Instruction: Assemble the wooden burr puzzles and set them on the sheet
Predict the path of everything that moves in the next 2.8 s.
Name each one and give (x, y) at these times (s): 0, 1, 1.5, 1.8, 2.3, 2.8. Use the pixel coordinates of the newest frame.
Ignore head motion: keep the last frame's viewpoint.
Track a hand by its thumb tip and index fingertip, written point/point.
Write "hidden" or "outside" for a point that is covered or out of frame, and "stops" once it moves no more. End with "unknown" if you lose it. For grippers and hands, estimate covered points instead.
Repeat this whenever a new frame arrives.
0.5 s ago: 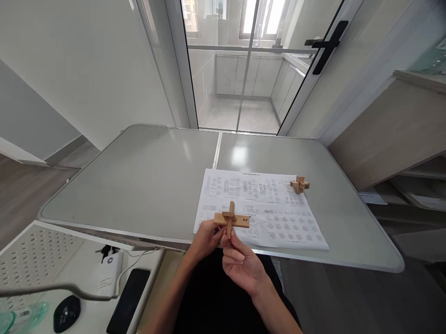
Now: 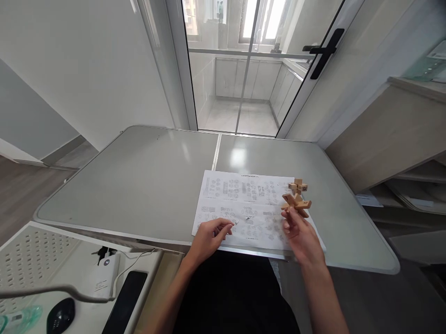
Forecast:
right hand: (290, 210)/(288, 209) (268, 213)/(267, 216) (261, 217)/(259, 220) stops

